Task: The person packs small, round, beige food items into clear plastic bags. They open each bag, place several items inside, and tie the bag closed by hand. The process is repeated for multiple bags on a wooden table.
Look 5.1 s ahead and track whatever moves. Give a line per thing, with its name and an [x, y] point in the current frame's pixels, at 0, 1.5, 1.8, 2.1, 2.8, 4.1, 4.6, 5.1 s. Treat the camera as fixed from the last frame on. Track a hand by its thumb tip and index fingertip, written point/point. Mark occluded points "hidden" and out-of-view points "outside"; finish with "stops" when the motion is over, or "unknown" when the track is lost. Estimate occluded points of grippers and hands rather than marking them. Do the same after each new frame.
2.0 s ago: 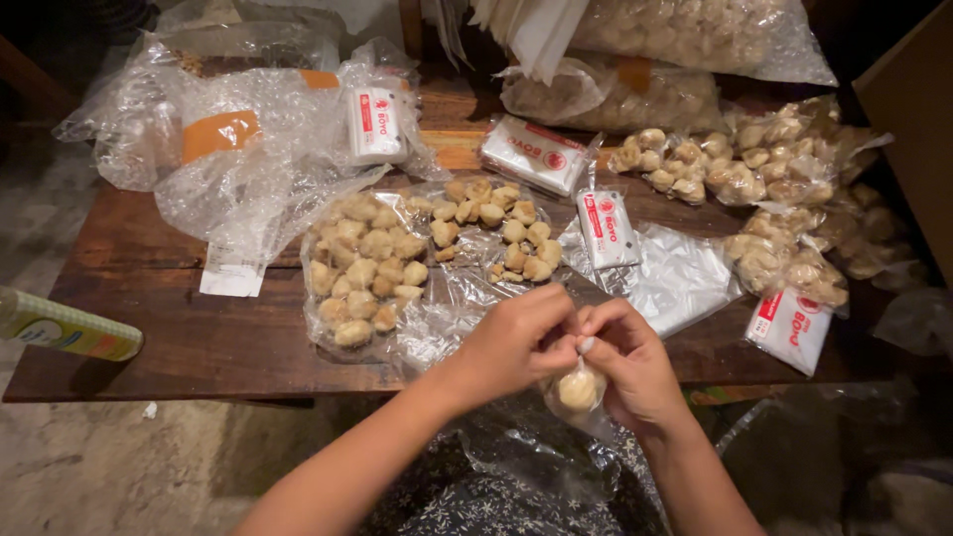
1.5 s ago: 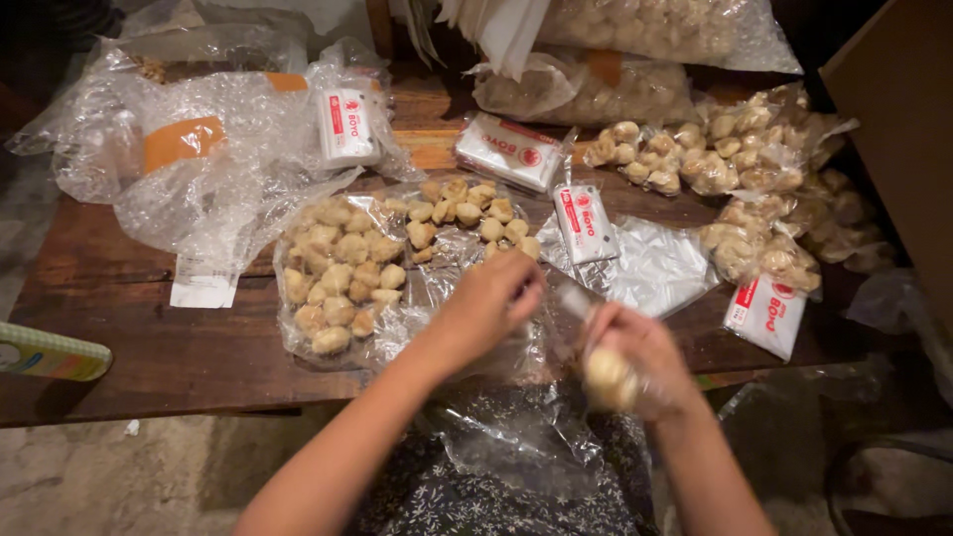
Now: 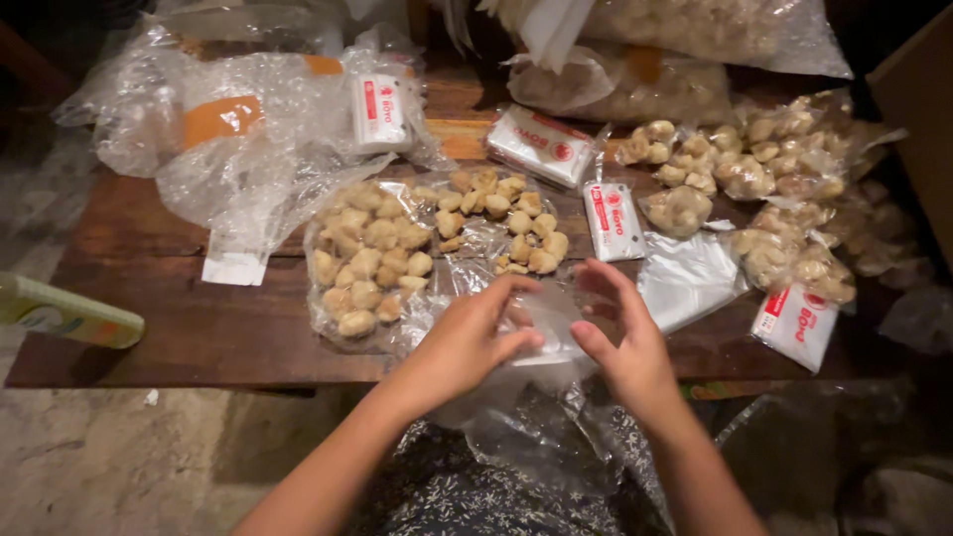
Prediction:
small clear plastic bag: [548, 325] [516, 372] [532, 378] [532, 358] [524, 367] [353, 260] [296, 260] [284, 258]
left hand: [536, 338]/[533, 295] [514, 373]/[501, 292] [517, 382]/[501, 304] [524, 369]/[505, 346] [528, 358]/[521, 353] [330, 283]/[321, 275] [272, 278]/[281, 260] [264, 280]/[251, 267]
right hand: [575, 323]/[582, 273] [525, 347]/[516, 364] [544, 339]/[542, 379] [585, 321]/[572, 367] [553, 338]/[542, 365] [522, 317]/[484, 298] [522, 226]/[516, 224] [479, 218]/[460, 228]

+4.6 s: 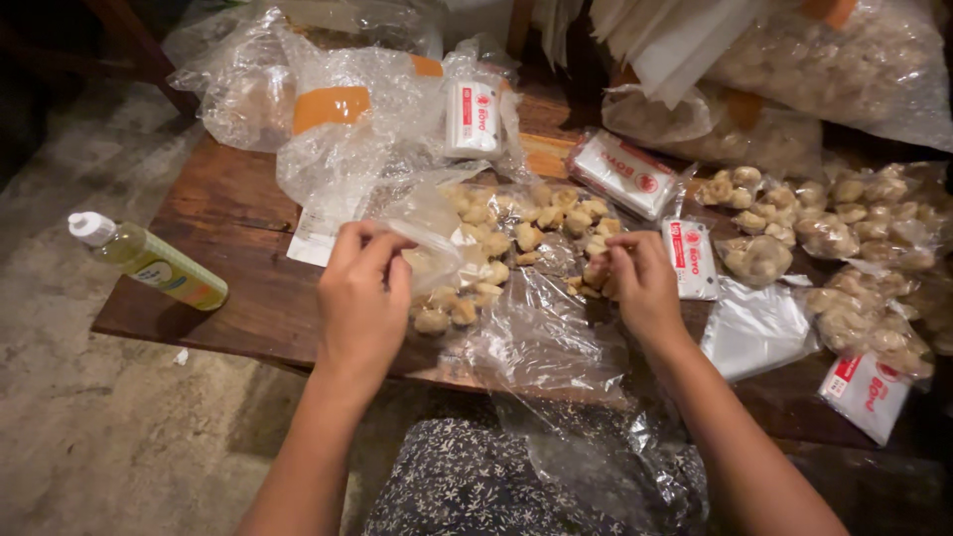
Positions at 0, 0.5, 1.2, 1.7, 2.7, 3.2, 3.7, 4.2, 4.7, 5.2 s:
small clear plastic bag: [421, 241] [411, 237] [401, 241] [404, 236] [382, 236] [424, 225] [453, 251] [538, 266] [457, 242] [491, 248]
left hand: [396, 255]/[408, 239] [388, 254]/[381, 241] [384, 250]/[380, 236] [384, 249]/[375, 227] [362, 251]/[349, 236] [395, 243]/[385, 232] [432, 267]/[429, 242] [523, 292]/[525, 246] [432, 243]/[435, 230] [484, 264]/[483, 233]
right hand: [618, 247]/[610, 244] [576, 232]/[555, 237] [528, 241]/[510, 247] [571, 248]/[561, 267] [556, 258]/[543, 258] [635, 260]/[620, 265] [672, 244]/[655, 250] [636, 235]/[627, 239] [624, 260]/[612, 267] [653, 232]/[634, 240]

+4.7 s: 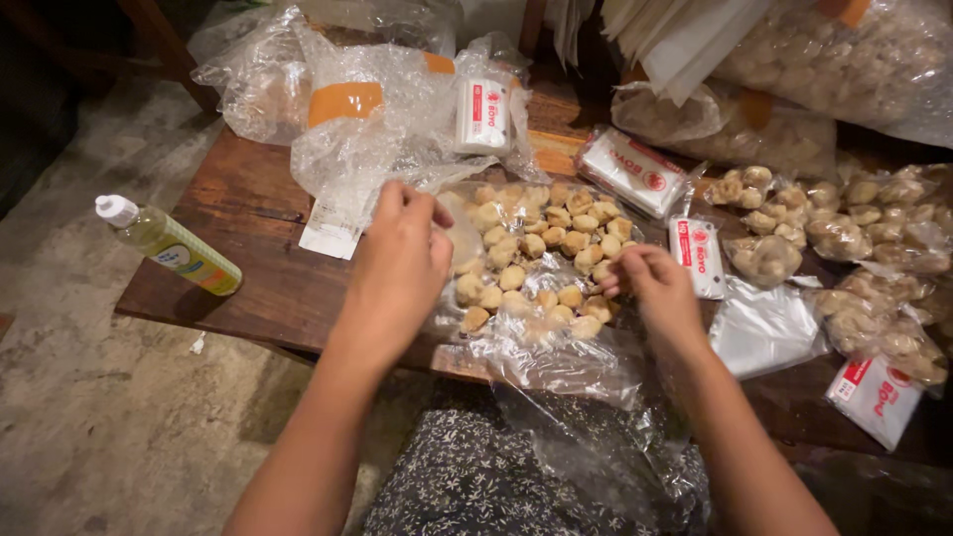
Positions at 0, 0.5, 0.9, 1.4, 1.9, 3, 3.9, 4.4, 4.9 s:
small clear plastic bag: [459, 234] [492, 241] [487, 236] [458, 233] [465, 236] [465, 233] [459, 236] stops
thin toothpick: [608, 250] [603, 246] [593, 249] [582, 252] [572, 255] [587, 250] [566, 260] [538, 257] [573, 254]
left hand: [434, 235]/[438, 222] [485, 256]/[485, 227] [463, 246]/[464, 208] [443, 249]/[442, 207] [453, 245]/[453, 205] [454, 241]/[458, 202] [450, 248]/[454, 207] [446, 246]/[447, 201] [444, 247]/[445, 201]
right hand: [626, 255]/[614, 262] [655, 228]/[636, 236] [598, 259]/[590, 256] [581, 241]/[565, 243] [620, 235]/[607, 245] [622, 237]/[608, 247] [601, 249]/[587, 254] [568, 244]/[555, 250] [613, 244]/[600, 249]

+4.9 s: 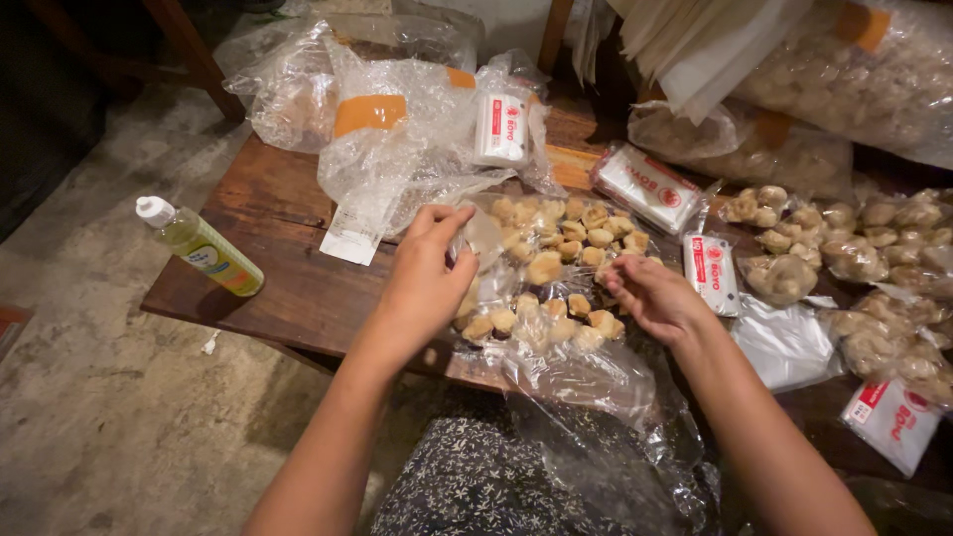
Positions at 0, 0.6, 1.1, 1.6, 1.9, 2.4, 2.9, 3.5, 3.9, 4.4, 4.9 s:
small clear plastic bag: [479, 241] [500, 234] [487, 235] [504, 248] [549, 262] [529, 235] [514, 235] [532, 240] [525, 243] [562, 277] [596, 324]
left hand: [469, 255]/[471, 210] [491, 245]/[487, 196] [478, 240]/[477, 188] [487, 249]/[501, 211] [541, 268]/[550, 224] [481, 224]/[504, 182] [451, 200]/[477, 170] [524, 251]/[525, 197] [516, 255]/[517, 204] [557, 287]/[566, 239] [609, 313]/[615, 287]
right hand: [631, 259]/[618, 264] [596, 238]/[582, 234] [636, 287]/[620, 292] [691, 251]/[676, 256] [660, 237]/[645, 239] [631, 265]/[618, 269] [641, 262]/[626, 267] [654, 238]/[643, 229] [594, 311]/[573, 276] [581, 303]/[566, 280] [645, 283]/[631, 282]

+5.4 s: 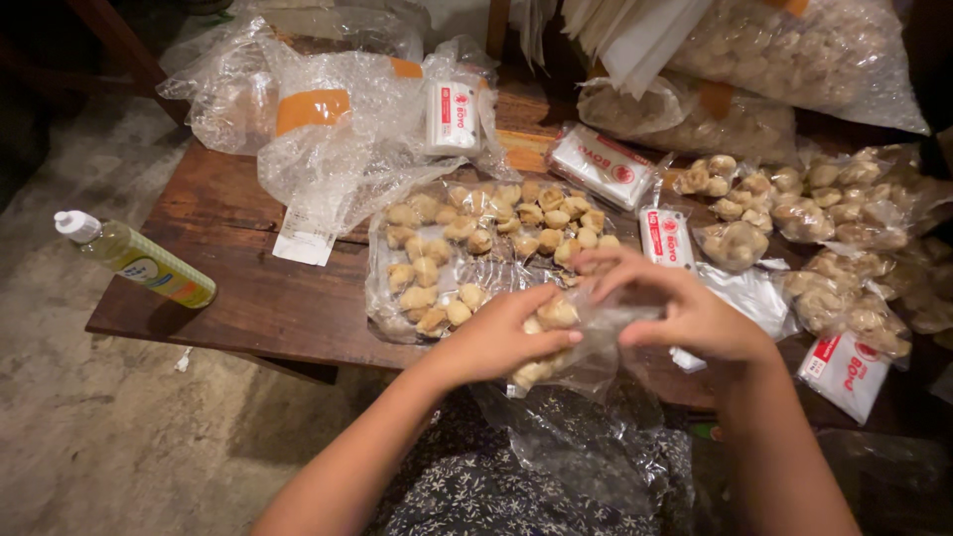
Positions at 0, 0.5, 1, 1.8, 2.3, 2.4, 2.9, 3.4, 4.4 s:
small clear plastic bag: [563, 331] [584, 340] [577, 349] [582, 350] [566, 367] [575, 362] [572, 280] [607, 378] [577, 323]
left hand: [575, 341]/[565, 323] [584, 315]/[578, 335] [578, 309]/[566, 331] [585, 330]/[587, 349] [584, 322]/[588, 343] [577, 324]/[579, 328] [568, 298]/[588, 311] [597, 353]/[620, 331] [584, 360]/[564, 326]
right hand: [617, 333]/[605, 314] [612, 269]/[615, 270] [608, 296]/[599, 314] [679, 243]/[655, 258] [604, 301]/[587, 317] [614, 293]/[600, 303] [582, 367]/[573, 361] [642, 327]/[637, 314] [587, 376]/[601, 370]

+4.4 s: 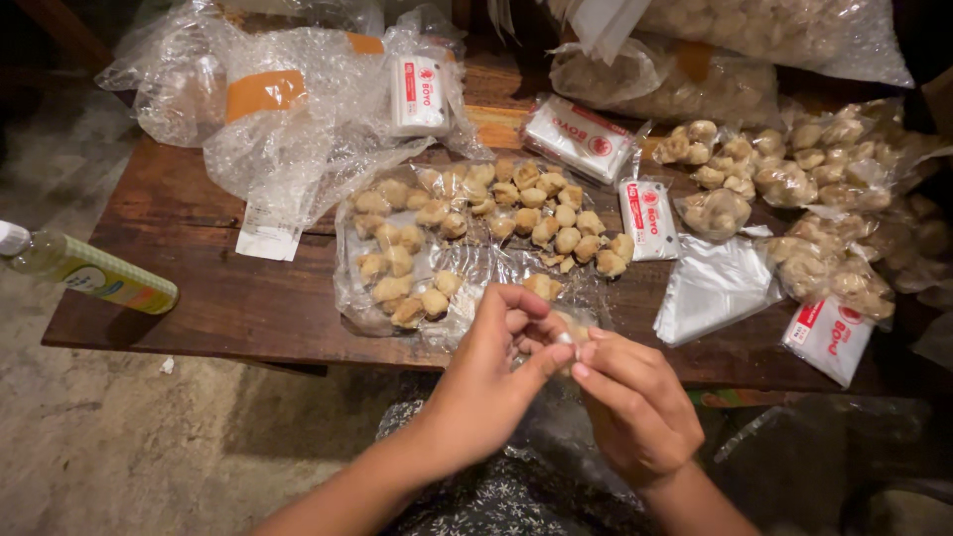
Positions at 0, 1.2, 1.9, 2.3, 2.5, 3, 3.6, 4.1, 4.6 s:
small clear plastic bag: [551, 316] [578, 333] [598, 330] [620, 373] [624, 379] [626, 369] [821, 132] stops
stack of empty clear plastic bags: [715, 286] [715, 286] [715, 286] [715, 286] [715, 286] [715, 286] [728, 276] [699, 269] [661, 304]
left hand: [565, 349]/[543, 315] [576, 297]/[578, 270] [597, 302]/[606, 274] [627, 334]/[636, 328] [630, 342]/[624, 324] [602, 271]/[596, 264] [615, 287]/[604, 275] [669, 306]/[648, 298] [648, 292]/[634, 293]
right hand: [568, 367]/[581, 361] [582, 298]/[579, 284] [613, 306]/[620, 297] [638, 338]/[640, 329] [640, 343]/[643, 334] [647, 362]/[627, 336] [668, 324]/[694, 298] [665, 341]/[678, 336] [736, 320]/[716, 290]

